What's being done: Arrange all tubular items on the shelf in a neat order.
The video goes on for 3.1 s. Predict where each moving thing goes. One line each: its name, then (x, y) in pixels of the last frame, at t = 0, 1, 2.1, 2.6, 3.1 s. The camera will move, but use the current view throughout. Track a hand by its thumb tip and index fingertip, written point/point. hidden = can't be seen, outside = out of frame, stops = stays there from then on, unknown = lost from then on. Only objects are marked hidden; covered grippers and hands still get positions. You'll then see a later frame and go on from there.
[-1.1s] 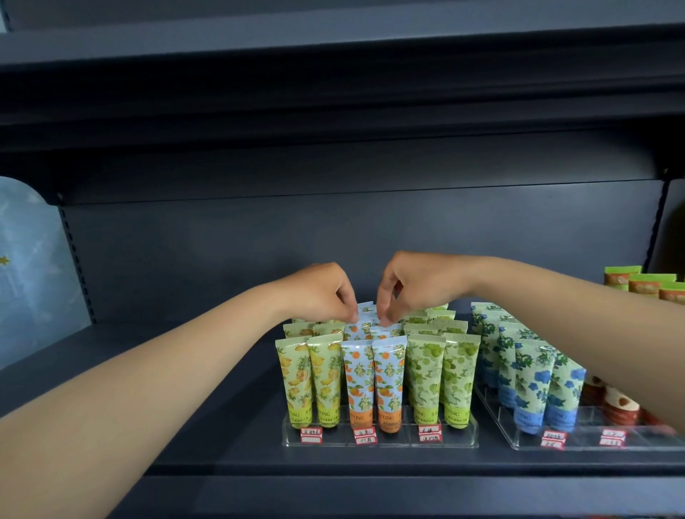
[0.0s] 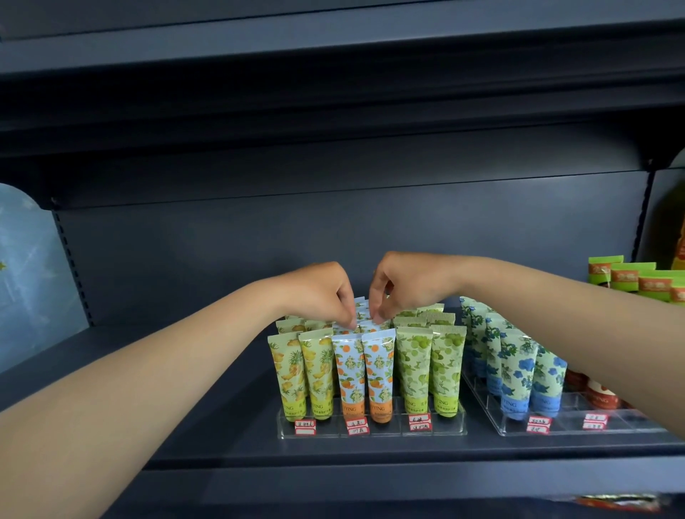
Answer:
left hand: (360, 322)/(361, 326) (357, 310)/(358, 312) (355, 301)/(358, 306) (352, 300)/(356, 304) (349, 297)/(353, 301)
right hand: (367, 319)/(366, 318) (366, 308)/(365, 311) (366, 302)/(363, 301) (365, 300)/(363, 302) (373, 297)/(369, 297)

